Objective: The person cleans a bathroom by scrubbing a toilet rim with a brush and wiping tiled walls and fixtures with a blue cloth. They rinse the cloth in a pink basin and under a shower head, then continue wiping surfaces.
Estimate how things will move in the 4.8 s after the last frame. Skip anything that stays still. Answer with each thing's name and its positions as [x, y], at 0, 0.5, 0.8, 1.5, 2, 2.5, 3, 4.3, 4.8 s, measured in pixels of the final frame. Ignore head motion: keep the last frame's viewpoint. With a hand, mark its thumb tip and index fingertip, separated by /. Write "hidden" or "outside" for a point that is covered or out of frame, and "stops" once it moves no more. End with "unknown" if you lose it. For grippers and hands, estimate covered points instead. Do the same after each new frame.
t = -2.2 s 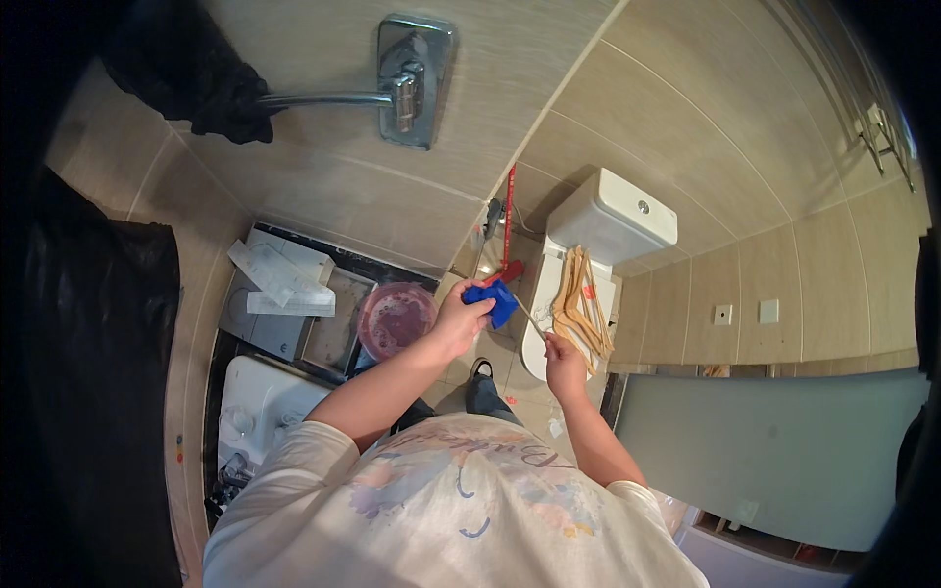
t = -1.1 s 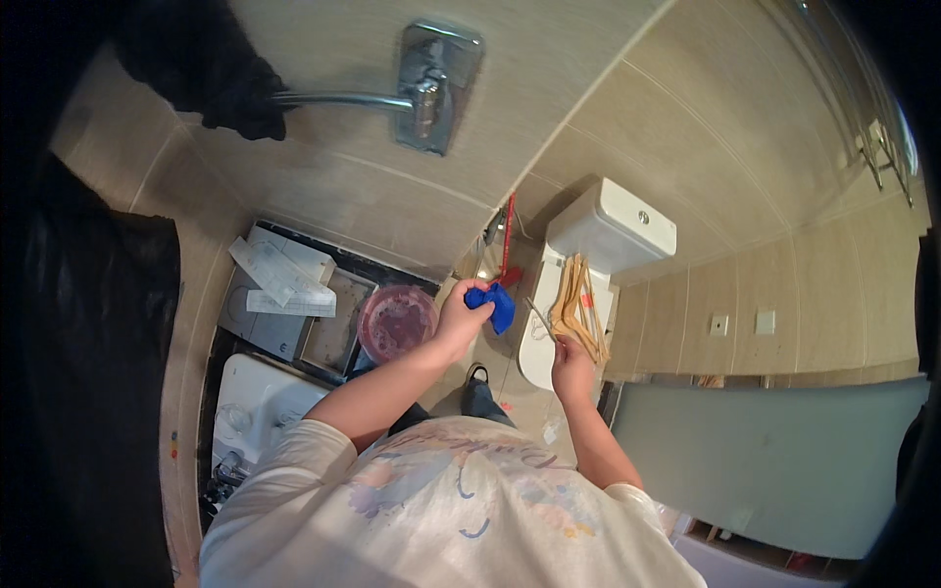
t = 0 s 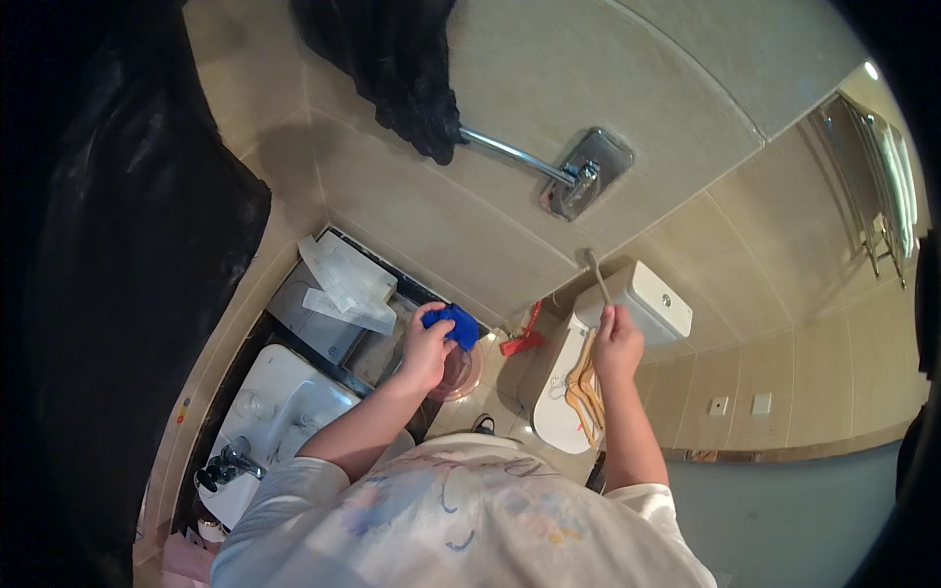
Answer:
blue cloth: [456, 323] [475, 330] [471, 327] [451, 321] [444, 322] [427, 316] [414, 332] [446, 375] [452, 398]
toothbrush: [600, 279] [565, 302] [528, 312] [514, 280] [475, 266] [466, 261] [463, 296] [496, 332] [488, 334]
left hand: [453, 324]/[442, 305] [469, 329]/[460, 310] [463, 327]/[455, 309] [443, 323]/[435, 306] [435, 320]/[426, 306] [424, 313]/[414, 301] [405, 328]/[397, 317] [443, 381]/[435, 366] [449, 401]/[443, 387]
right hand: [599, 310]/[601, 318] [581, 313]/[586, 321] [550, 319]/[558, 327] [512, 286]/[516, 296] [490, 279]/[497, 292] [468, 265]/[474, 274] [462, 296]/[471, 303] [508, 347]/[511, 347] [490, 342]/[495, 350]

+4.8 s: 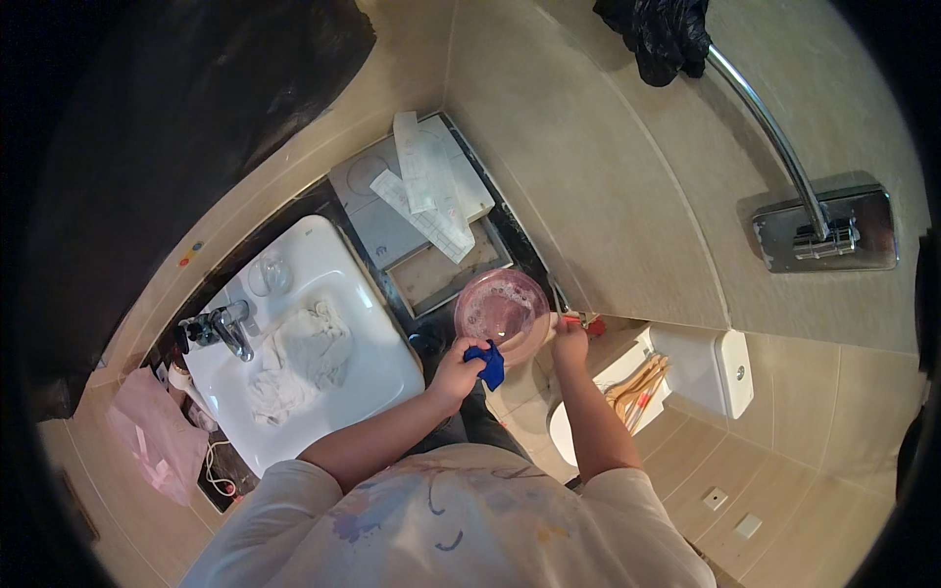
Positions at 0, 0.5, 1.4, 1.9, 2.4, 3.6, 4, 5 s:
blue cloth: [488, 363] [486, 360] [492, 355] [501, 359] [500, 345] [411, 395] [294, 377] [283, 358]
toothbrush: [560, 309] [524, 253] [516, 231] [563, 318] [547, 340] hidden hidden [503, 322]
chrome faucet handle: [225, 319] [225, 319] [225, 319] [225, 319] [225, 319] [225, 319] [244, 322] [274, 309]
left hand: [483, 364]/[485, 346] [480, 359]/[481, 341] [486, 358]/[492, 340] [496, 362]/[502, 343] [498, 353]/[494, 329] [366, 379]/[388, 377] [291, 376]/[289, 367] [267, 348]/[278, 343]
right hand: [559, 318]/[559, 328] [528, 268]/[526, 281] [515, 246]/[510, 262] [561, 329]/[558, 341] [551, 356]/[550, 356] [431, 370]/[416, 355] [263, 341]/[269, 349] [288, 341]/[294, 335]

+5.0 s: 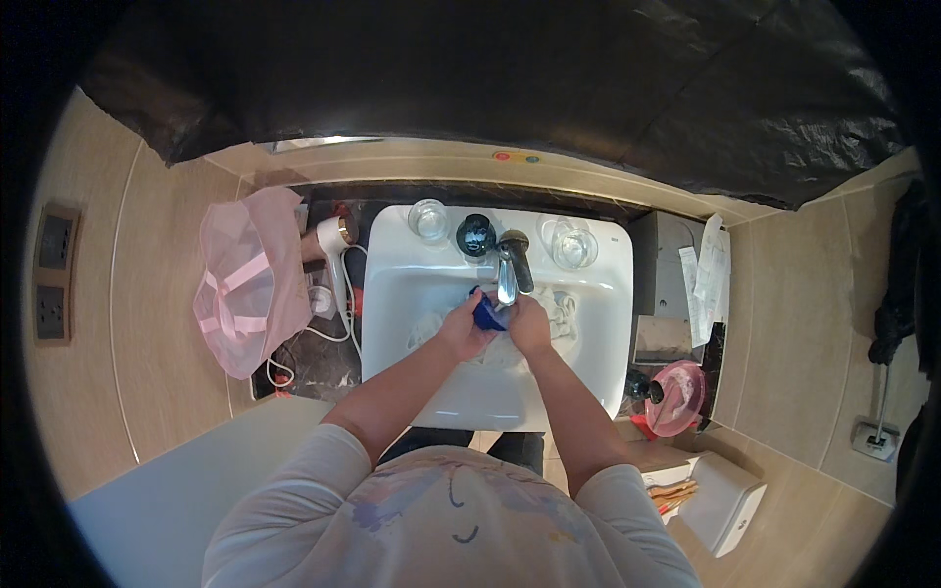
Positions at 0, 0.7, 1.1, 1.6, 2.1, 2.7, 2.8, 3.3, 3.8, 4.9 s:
blue cloth: [487, 312] [488, 310] [488, 336] [491, 320] [489, 320] [489, 330] [487, 334] [498, 339] [509, 345] [715, 462]
left hand: [477, 291]/[493, 295] [484, 291]/[496, 295] [495, 295]/[506, 310] [491, 286]/[504, 295] [485, 294]/[497, 304] [491, 313]/[505, 320] [477, 307]/[493, 314] [494, 323]/[514, 332] [505, 331]/[517, 336] [719, 444]/[717, 441]
right hand: [508, 301]/[510, 298] [506, 305]/[512, 298] [495, 314]/[504, 313] [500, 311]/[504, 303] [528, 322]/[524, 288] [494, 330]/[494, 317] [486, 337]/[490, 322] [504, 320]/[493, 334] [515, 331]/[522, 312] [734, 464]/[724, 457]

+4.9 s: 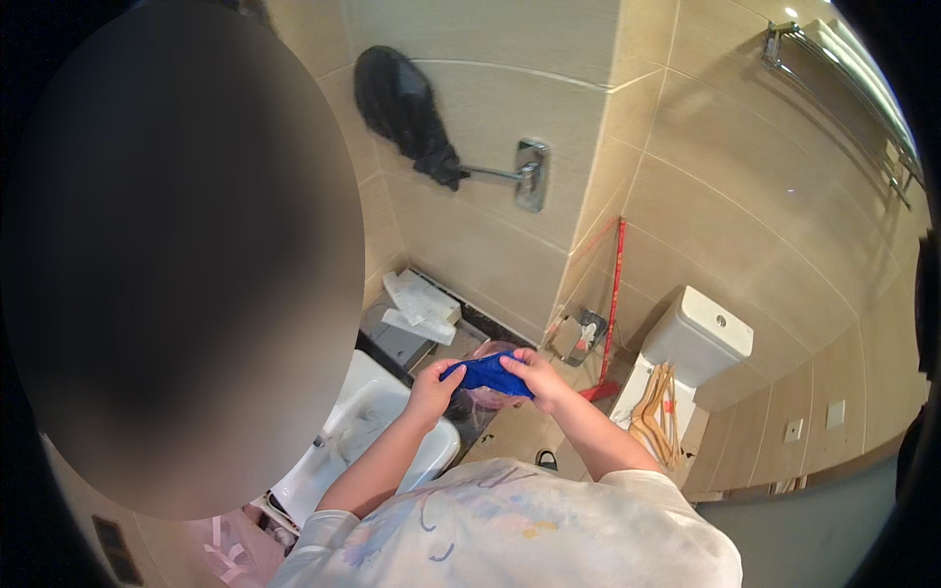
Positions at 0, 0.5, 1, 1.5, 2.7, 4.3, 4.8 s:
blue cloth: [490, 376] [602, 335] [630, 283] [581, 188] [584, 222] [612, 287] [623, 300]
left hand: [463, 370]/[467, 370] [581, 342]/[580, 332] [575, 304]/[573, 277] [531, 278]/[528, 260] [564, 227]/[567, 208] [567, 261]/[571, 247] [587, 298]/[590, 292]
right hand: [505, 358]/[501, 364] [611, 316]/[605, 325] [657, 263]/[628, 258] [547, 228]/[557, 206] [552, 250]/[567, 228] [630, 277]/[619, 274] [624, 286]/[619, 288]

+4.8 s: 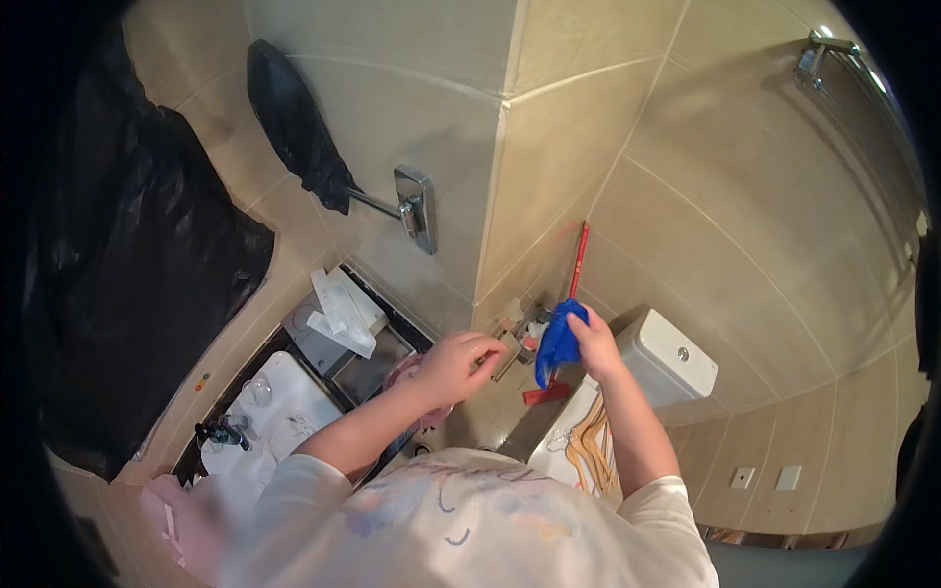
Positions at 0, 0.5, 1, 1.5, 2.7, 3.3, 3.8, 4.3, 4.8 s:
blue cloth: [559, 340] [548, 343] [557, 343] [582, 324] [626, 73] [631, 81] [632, 86] [635, 91] [526, 155]
left hand: [497, 354]/[502, 347] [510, 353]/[518, 340] [527, 341]/[533, 343] [506, 341]/[513, 327] [533, 284]/[554, 220] [519, 219]/[549, 188] [520, 211]/[541, 192] [510, 210]/[533, 194] [507, 215]/[528, 197]
right hand: [561, 324]/[556, 323] [560, 329]/[558, 326] [583, 318]/[570, 315] [615, 295]/[594, 291] [596, 82]/[592, 73] [599, 87]/[607, 76] [609, 93]/[616, 84] [607, 97]/[607, 91] [512, 175]/[539, 142]

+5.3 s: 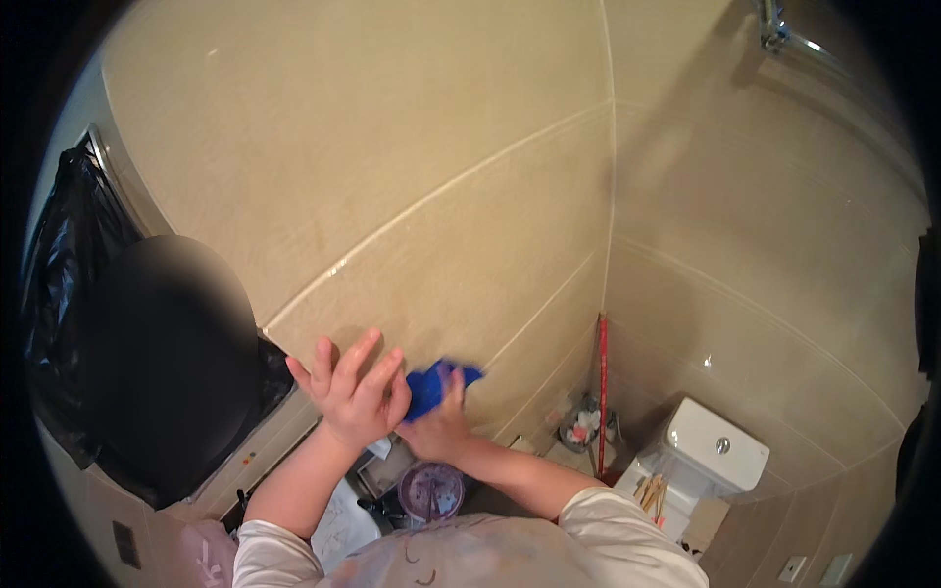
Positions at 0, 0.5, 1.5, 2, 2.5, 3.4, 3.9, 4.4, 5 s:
blue cloth: [434, 385] [530, 294] [451, 410] [444, 420] [469, 439] [540, 406] [503, 445] [507, 444] [489, 451]
left hand: [388, 374]/[391, 356] [384, 371]/[394, 356] [388, 365]/[402, 350] [394, 373]/[409, 361] [377, 449]/[388, 443] [422, 483]/[440, 480] [433, 482]/[449, 481] [438, 487]/[454, 488] [457, 490]/[474, 488]
right hand: [411, 413]/[418, 382] [480, 321]/[497, 318] [417, 424]/[430, 421] [414, 426]/[441, 405] [441, 452]/[459, 439] [509, 399]/[503, 397] [482, 436]/[473, 431] [489, 435]/[476, 432] [470, 445]/[465, 435]

